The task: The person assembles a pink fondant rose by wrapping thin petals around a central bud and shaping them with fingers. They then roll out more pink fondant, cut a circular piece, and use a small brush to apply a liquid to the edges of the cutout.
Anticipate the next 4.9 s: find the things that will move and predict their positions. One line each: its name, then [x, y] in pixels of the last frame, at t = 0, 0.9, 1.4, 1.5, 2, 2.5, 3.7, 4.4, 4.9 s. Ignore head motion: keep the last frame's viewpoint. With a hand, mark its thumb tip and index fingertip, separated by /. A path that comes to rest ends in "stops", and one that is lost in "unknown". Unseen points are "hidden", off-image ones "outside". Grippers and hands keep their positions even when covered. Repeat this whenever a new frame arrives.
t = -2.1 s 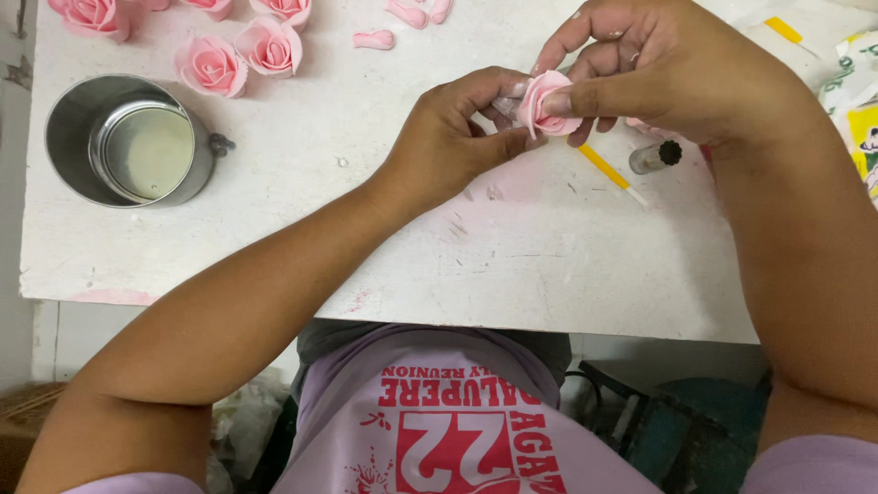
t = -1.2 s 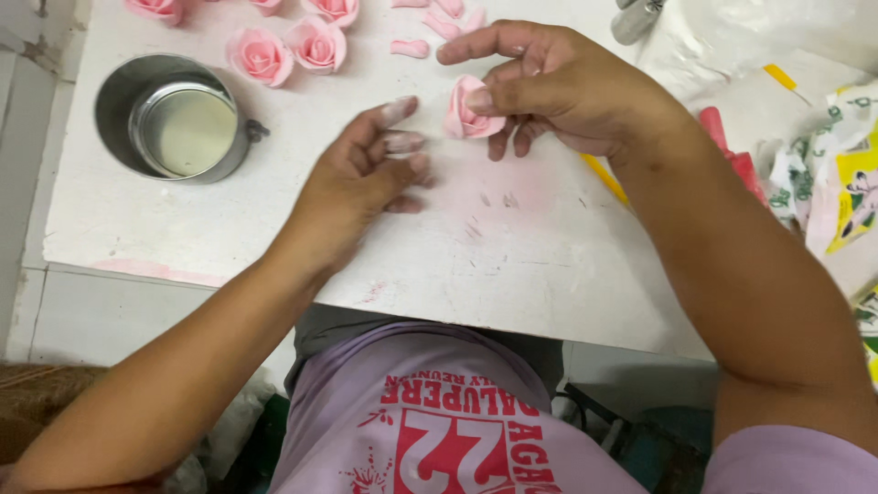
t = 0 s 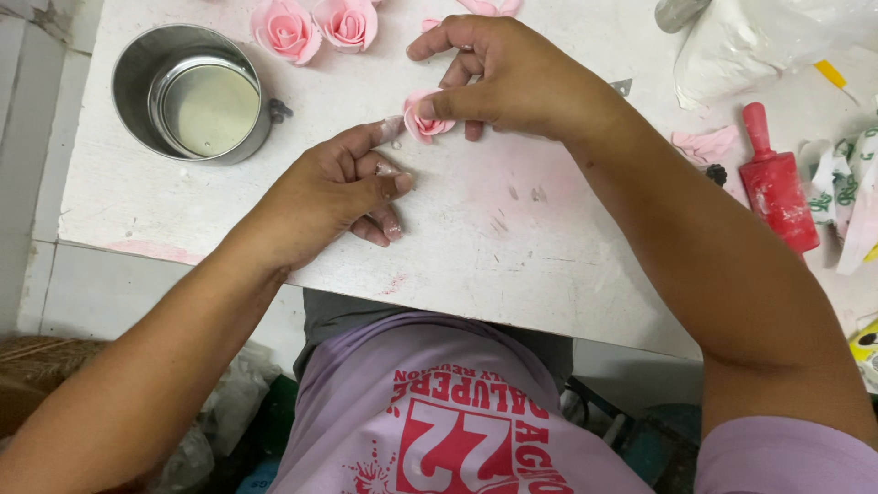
pink fondant rose: [427, 115] [460, 123] stops
piece of pink fondant: [704, 145] [704, 139] [570, 199] [572, 197] [582, 198] [591, 199] [595, 203] hidden hidden
left hand: [400, 188]/[406, 127] [552, 283]/[566, 267] [573, 220]/[581, 178] [572, 216]/[576, 187] [547, 195]/[553, 178] [581, 218]/[560, 143] [583, 198]/[585, 202] [538, 236]/[553, 199] [564, 240]/[574, 210]
right hand: [414, 112]/[410, 62] [706, 146]/[706, 130] [582, 224]/[584, 204] [611, 183]/[613, 169] [582, 147]/[591, 49] [755, 140]/[688, 75] [801, 150]/[710, 63] [589, 233]/[604, 94] [692, 185]/[675, 72]

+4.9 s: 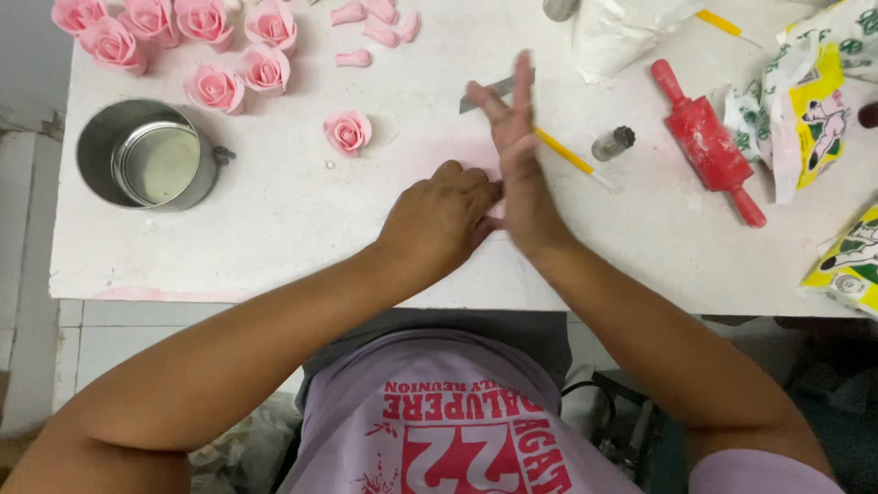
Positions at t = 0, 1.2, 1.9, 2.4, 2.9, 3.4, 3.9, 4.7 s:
piece of pink fondant: hidden hidden [494, 216] [500, 213] [506, 211] [509, 216] [512, 221] [500, 167]
left hand: [495, 224]/[497, 195] [474, 169]/[467, 164] [488, 223]/[490, 209] [471, 217]/[475, 206] [501, 216]/[504, 190] [451, 249]/[464, 232] [507, 231]/[503, 219] [504, 192]/[474, 167]
right hand: [542, 144]/[529, 56] [458, 133]/[479, 34] [549, 135]/[524, 47] [475, 145]/[497, 55] [557, 111]/[544, 55] [465, 214]/[472, 96] [577, 148]/[552, 63] [629, 106]/[594, 51]

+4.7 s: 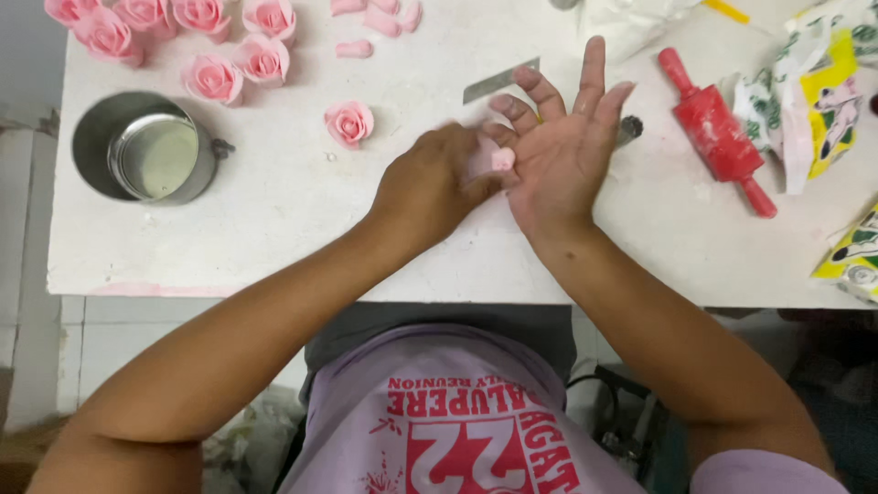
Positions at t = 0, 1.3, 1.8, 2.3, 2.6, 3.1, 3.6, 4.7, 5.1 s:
piece of pink fondant: [502, 159] hidden [505, 173] [508, 191] [510, 200] [513, 213] hidden [518, 211] hidden
red rolling pin: [716, 133] [716, 133] [716, 133] [716, 133] [716, 133] [716, 133] [716, 133] [761, 123] [538, 206]
left hand: [506, 184]/[476, 159] [494, 184]/[492, 181] [506, 150]/[475, 148] [490, 161]/[491, 153] [468, 215]/[479, 196] [507, 215]/[499, 209] [407, 263]/[410, 235] [491, 231]/[508, 192] [533, 126]/[538, 52]
right hand: [635, 93]/[598, 39] [506, 128]/[516, 30] [577, 71]/[557, 12] [496, 117]/[516, 26] [469, 201]/[481, 80] [511, 132]/[516, 100] [429, 231]/[430, 141] [748, 174]/[796, 150] [557, 245]/[572, 187]

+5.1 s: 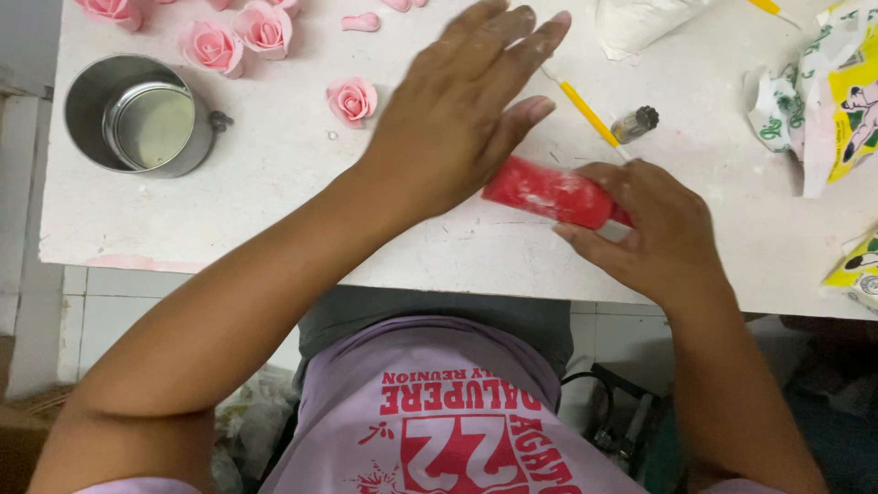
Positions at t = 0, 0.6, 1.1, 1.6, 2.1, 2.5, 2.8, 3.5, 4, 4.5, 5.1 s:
piece of pink fondant: hidden hidden hidden [516, 207] [501, 172] [506, 173] [522, 213] [522, 213] [522, 213] [524, 229] [532, 206]
red rolling pin: [546, 192] [527, 191] [525, 197] [521, 236] [528, 261] [731, 187] [637, 186] [523, 244] [526, 257] [678, 190] [621, 197]
left hand: [546, 104]/[556, 23] [540, 100]/[534, 22] [530, 118]/[528, 43] [520, 230]/[523, 190] [503, 139]/[499, 153] [511, 238]/[513, 163] [501, 212]/[524, 156] [516, 174]/[524, 111] [522, 180]/[536, 131] [535, 208]/[539, 187] [451, 155]/[490, 122]
right hand: [563, 233]/[583, 174] [554, 203]/[564, 130] [553, 208]/[563, 141] [529, 267]/[554, 210] [555, 248]/[578, 252] [720, 229]/[758, 213] [648, 229]/[671, 208] [561, 257]/[574, 188] [533, 297]/[563, 243] [639, 237]/[694, 211] [617, 247]/[651, 205]

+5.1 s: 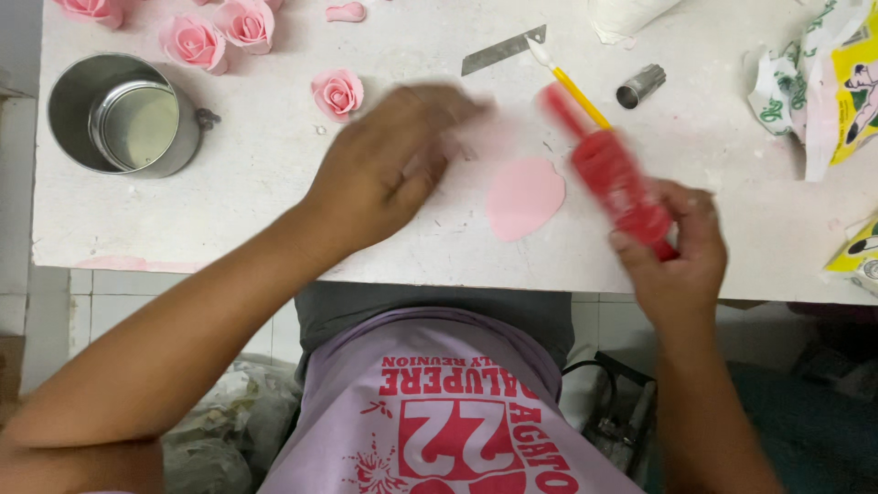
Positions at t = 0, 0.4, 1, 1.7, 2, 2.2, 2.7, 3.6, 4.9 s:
piece of pink fondant: [524, 198] [524, 198] [524, 198] [535, 204] [531, 193] [530, 164] [513, 157] stops
red rolling pin: [619, 182] [543, 186] [531, 227] [726, 145] [728, 121] [727, 125] [726, 135] stops
small metal round cutter: [639, 85] [639, 85] [639, 85] [639, 85] [639, 85] [639, 85] [538, 137] [553, 115] hidden
left hand: [441, 144]/[479, 108] [537, 103]/[550, 31] [499, 189]/[523, 122] [543, 185]/[547, 157] [526, 147]/[538, 145] [534, 154]/[554, 108] [461, 209]/[457, 148] [491, 246]/[499, 179] [424, 150]/[413, 144]
right hand: [616, 234]/[650, 190] [568, 206]/[588, 133] [547, 257]/[572, 180] [704, 190]/[762, 156] [713, 144]/[751, 97] [664, 105]/[650, 56] [546, 158]/[543, 124] [552, 131]/[558, 101] [522, 141]/[506, 106]

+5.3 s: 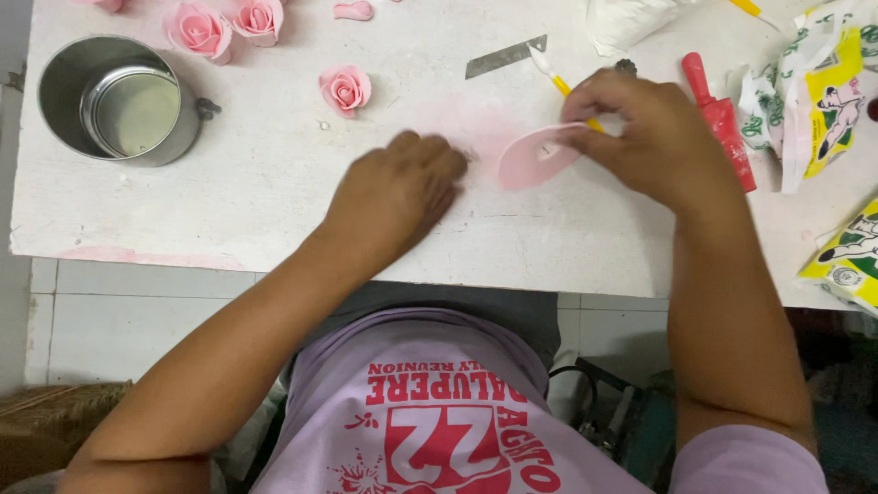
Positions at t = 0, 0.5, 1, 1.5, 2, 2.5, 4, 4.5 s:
piece of pink fondant: [539, 156] [638, 68] [593, 86] stops
yellow modeling tool with white tips: [562, 88] [562, 88] [574, 106] [507, 205] [493, 197] [493, 214] [525, 223] [520, 227]
small pink fondant circle: hidden [448, 193] [450, 202] [451, 203] [454, 201] [452, 197] [471, 204] [472, 204]
left hand: [447, 183]/[452, 174] [451, 209]/[445, 172] [446, 207]/[442, 173] [428, 231]/[439, 195] [442, 234]/[450, 184] [439, 251]/[449, 208] [465, 256]/[478, 219] [463, 256]/[477, 219]
right hand: [556, 137]/[569, 124] [739, 8]/[755, 14] [575, 125]/[599, 116] [527, 213]/[527, 203] [524, 201]/[511, 191] [511, 228]/[505, 213] [531, 238]/[531, 220] [522, 239]/[523, 226]

